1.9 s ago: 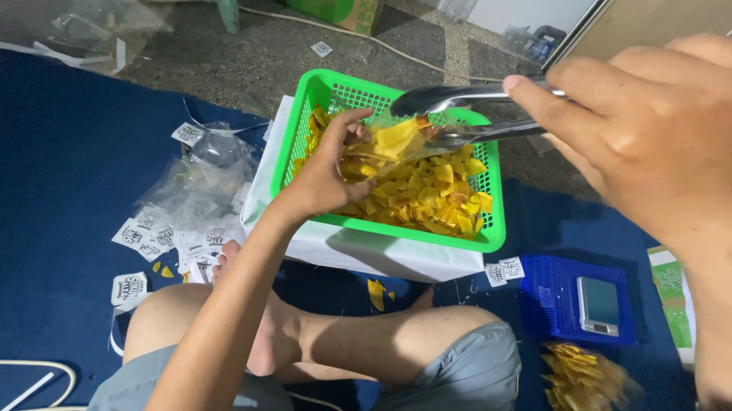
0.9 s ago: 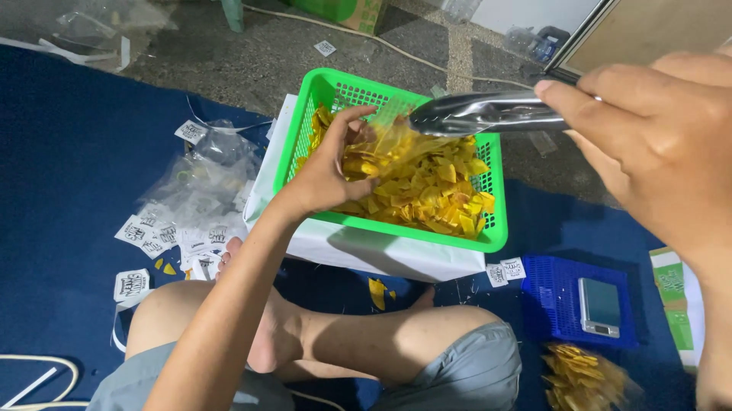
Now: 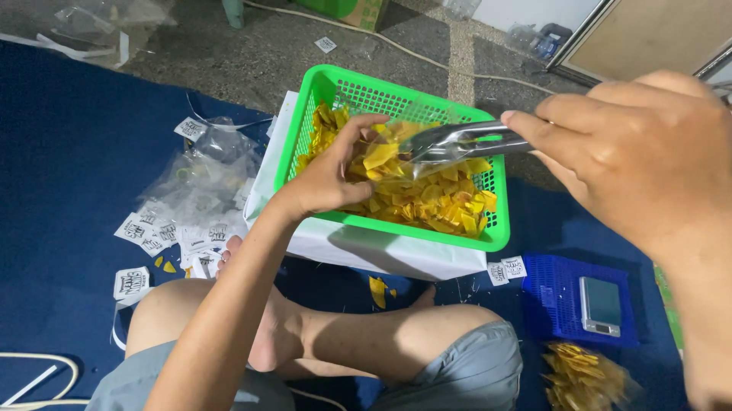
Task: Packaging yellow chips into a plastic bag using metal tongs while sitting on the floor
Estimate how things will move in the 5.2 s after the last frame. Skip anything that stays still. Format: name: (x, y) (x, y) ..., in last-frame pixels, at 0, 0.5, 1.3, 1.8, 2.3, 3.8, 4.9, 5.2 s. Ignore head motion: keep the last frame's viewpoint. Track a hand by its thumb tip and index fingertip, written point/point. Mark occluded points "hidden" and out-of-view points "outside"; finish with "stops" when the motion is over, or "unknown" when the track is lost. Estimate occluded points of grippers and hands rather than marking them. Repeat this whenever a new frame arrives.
metal tongs: (475, 140) (478, 141) (565, 92) (466, 168) (425, 154) (415, 137) (467, 158) (469, 158)
clear plastic bag of chips: (391, 152) (392, 150) (393, 135) (340, 88) (344, 89) (356, 93) (367, 98) (367, 98)
left hand: (368, 189)/(388, 121) (368, 189)/(390, 132) (369, 173)/(384, 117) (346, 138)/(332, 80) (343, 137)/(324, 78) (348, 140)/(331, 82) (350, 145)/(339, 86) (351, 147)/(339, 88)
right hand: (540, 133)/(514, 122) (535, 136)/(511, 123) (614, 133)/(625, 44) (486, 188)/(480, 162) (443, 171)/(442, 157) (436, 150)/(436, 139) (489, 175)/(482, 154) (492, 176)/(487, 158)

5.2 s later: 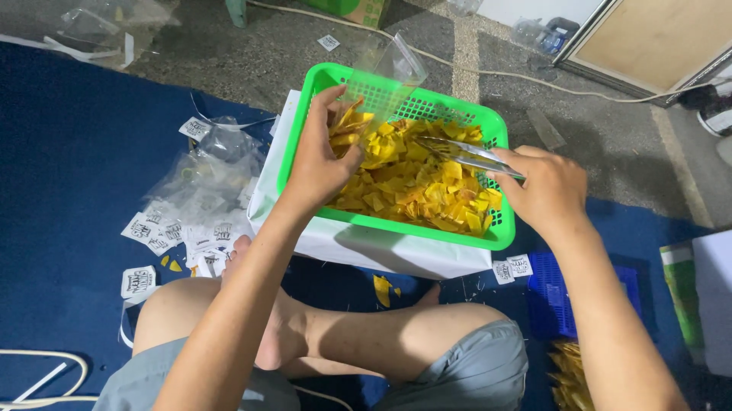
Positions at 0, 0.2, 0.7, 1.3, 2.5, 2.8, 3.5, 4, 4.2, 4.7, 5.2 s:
metal tongs: (475, 156) (466, 153) (409, 139) (439, 135) (481, 119) (564, 72) (517, 188) (500, 169) (510, 170) (517, 164) (569, 133)
clear plastic bag of chips: (371, 97) (370, 95) (367, 96) (372, 98) (399, 142) (392, 125) (377, 106) (379, 105) (378, 105) (381, 109) (401, 133)
clump of yellow chips: hidden hidden hidden hidden hidden hidden hidden hidden hidden (460, 140) (480, 96)
left hand: (355, 147)/(342, 87) (355, 145)/(341, 85) (352, 144)/(338, 85) (354, 146)/(340, 87) (376, 176)/(385, 114) (373, 166)/(370, 106) (358, 149)/(346, 91) (356, 150)/(346, 92) (356, 150)/(346, 92) (358, 151)/(348, 93) (371, 170)/(371, 107)
right hand: (497, 175)/(492, 157) (484, 172)/(479, 145) (431, 155)/(432, 136) (453, 150)/(450, 136) (522, 99)/(519, 101) (610, 99)/(634, 26) (547, 212)/(539, 167) (522, 192)/(524, 157) (534, 192)/(536, 164) (541, 184)/(544, 160) (598, 156)/(605, 124)

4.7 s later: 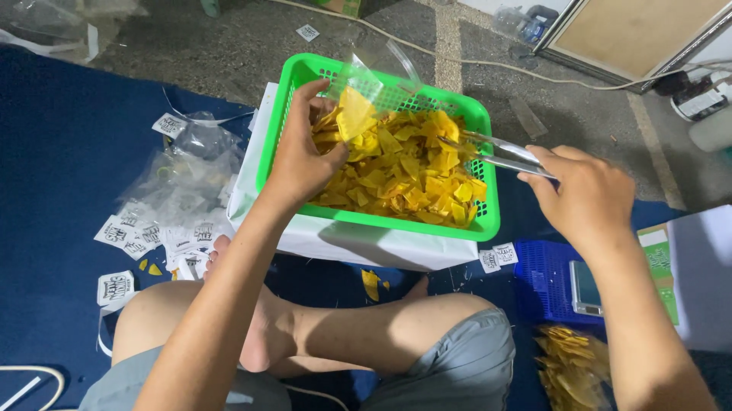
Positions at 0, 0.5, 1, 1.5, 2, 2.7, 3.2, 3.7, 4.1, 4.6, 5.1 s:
metal tongs: (501, 154) (551, 122) (516, 109) (514, 120) (489, 120) (493, 112) (568, 77) (537, 84) (517, 115) (533, 87) (519, 44)
clear plastic bag of chips: (363, 100) (384, 125) (384, 132) (384, 137) (390, 140) (388, 138) (389, 127) (390, 131) (386, 134) (375, 122) (423, 138)
clump of yellow chips: (444, 131) (462, 85) (433, 114) (433, 129) (415, 137) hidden hidden hidden hidden hidden hidden
left hand: (341, 145)/(328, 85) (354, 164)/(352, 99) (355, 167)/(357, 105) (367, 170)/(362, 114) (365, 173)/(363, 117) (364, 172)/(367, 117) (364, 166)/(364, 110) (361, 165)/(361, 108) (365, 165)/(364, 108) (366, 161)/(372, 124) (419, 173)/(420, 122)
right hand: (525, 173)/(527, 149) (580, 144)/(587, 112) (572, 119)/(561, 85) (584, 120)/(560, 84) (543, 109)/(522, 88) (556, 119)/(535, 81) (612, 106)/(626, 43) (576, 95)/(574, 52) (578, 129)/(568, 88) (563, 110)/(573, 52) (459, 129)/(474, 101)

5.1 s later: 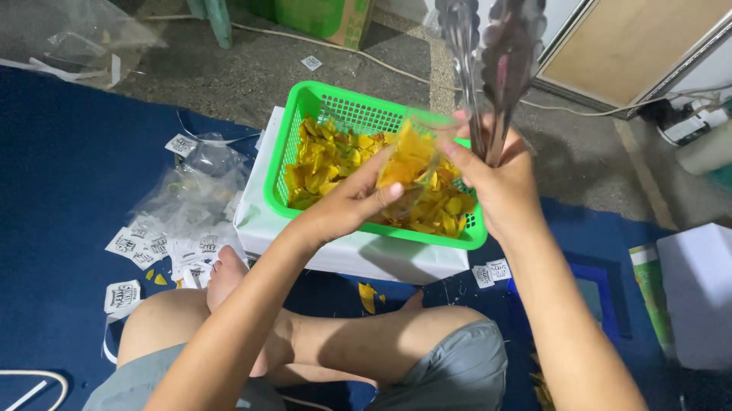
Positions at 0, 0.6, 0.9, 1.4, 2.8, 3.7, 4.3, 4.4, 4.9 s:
metal tongs: (492, 74) (532, 78) (568, 95) (575, 109) (397, 171) (380, 165) (429, 172) (430, 170) (510, 128)
clear plastic bag of chips: (412, 154) (416, 170) (419, 173) (426, 179) (322, 101) (317, 101) (334, 110) (334, 110) (359, 137)
left hand: (409, 185)/(410, 141) (427, 222)/(426, 161) (425, 220)/(424, 176) (427, 234)/(422, 171) (339, 136)/(309, 105) (334, 132)/(300, 100) (345, 148)/(317, 110) (346, 149)/(317, 110) (360, 174)/(346, 140)
right hand: (443, 146)/(457, 123) (443, 144)/(478, 109) (452, 142)/(503, 102) (454, 147)/(506, 104) (413, 169)/(439, 193) (401, 174)/(408, 175) (444, 188)/(451, 172) (446, 186)/(453, 170) (529, 160)/(538, 141)

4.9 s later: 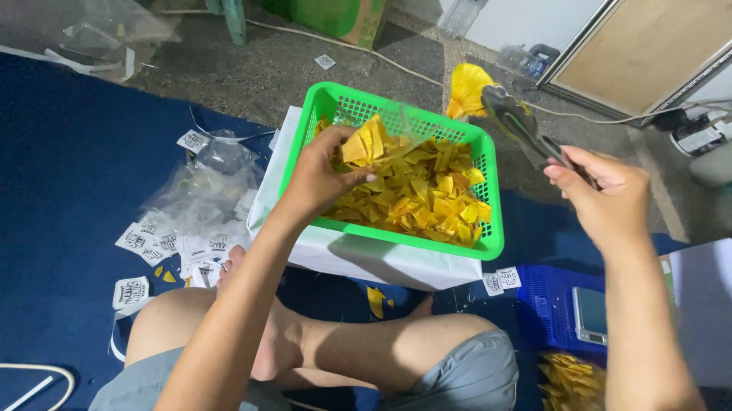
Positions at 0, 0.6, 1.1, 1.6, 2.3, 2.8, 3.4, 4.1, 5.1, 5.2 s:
metal tongs: (532, 135) (521, 147) (521, 146) (510, 152) (496, 152) (496, 143) (510, 128) (522, 121) (628, 197) (629, 195)
clear plastic bag of chips: (377, 139) (383, 138) (384, 142) (390, 153) (393, 157) (393, 155) (396, 153) (382, 136) (466, 215) (466, 216)
clump of yellow chips: (469, 91) (425, 123) (428, 128) (414, 148) hidden hidden hidden hidden hidden hidden
left hand: (377, 177)/(364, 142) (374, 175)/(361, 144) (375, 174)/(360, 142) (380, 185)/(369, 146) (382, 191)/(372, 157) (383, 192)/(375, 153) (382, 191)/(376, 151) (388, 188)/(371, 131) (458, 251)/(454, 210) (453, 247)/(448, 209)
right hand: (551, 169)/(561, 149) (542, 173)/(553, 145) (547, 170)/(556, 144) (535, 177)/(548, 141) (519, 171)/(526, 134) (521, 159)/(526, 125) (530, 149)/(538, 112) (476, 182)/(484, 156) (510, 208)/(557, 181) (522, 206)/(560, 179)

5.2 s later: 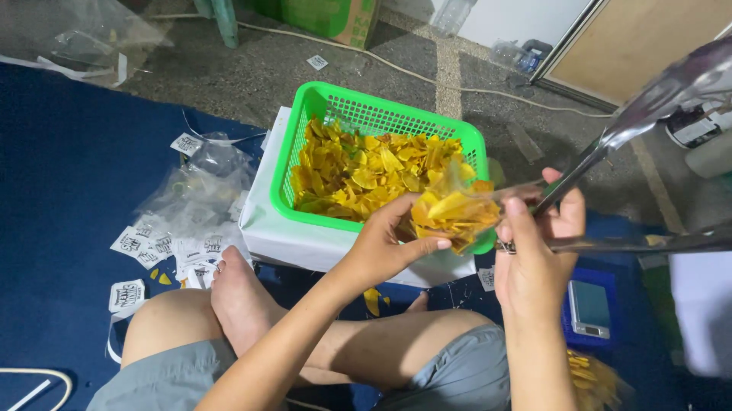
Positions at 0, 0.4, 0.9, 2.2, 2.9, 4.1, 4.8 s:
metal tongs: (615, 186) (500, 188) (487, 197) (464, 184) (548, 133) (510, 141) (488, 162)
clear plastic bag of chips: (457, 212) (337, 110) (335, 104) (346, 109) (377, 141) (388, 158) (391, 173)
clump of yellow chips: hidden hidden hidden hidden (456, 112) (420, 146) hidden
left hand: (445, 243)/(440, 206) (347, 143)/(322, 118) (343, 142)/(324, 121) (354, 147)/(333, 126) (367, 171)/(353, 145) (374, 180)/(364, 147) (376, 190)/(371, 155)
right hand: (511, 201)/(548, 173) (508, 221)/(510, 208) (512, 223)/(514, 184) (488, 203)/(492, 178) (573, 157)/(578, 119) (540, 157)/(541, 118) (519, 171)/(513, 146)

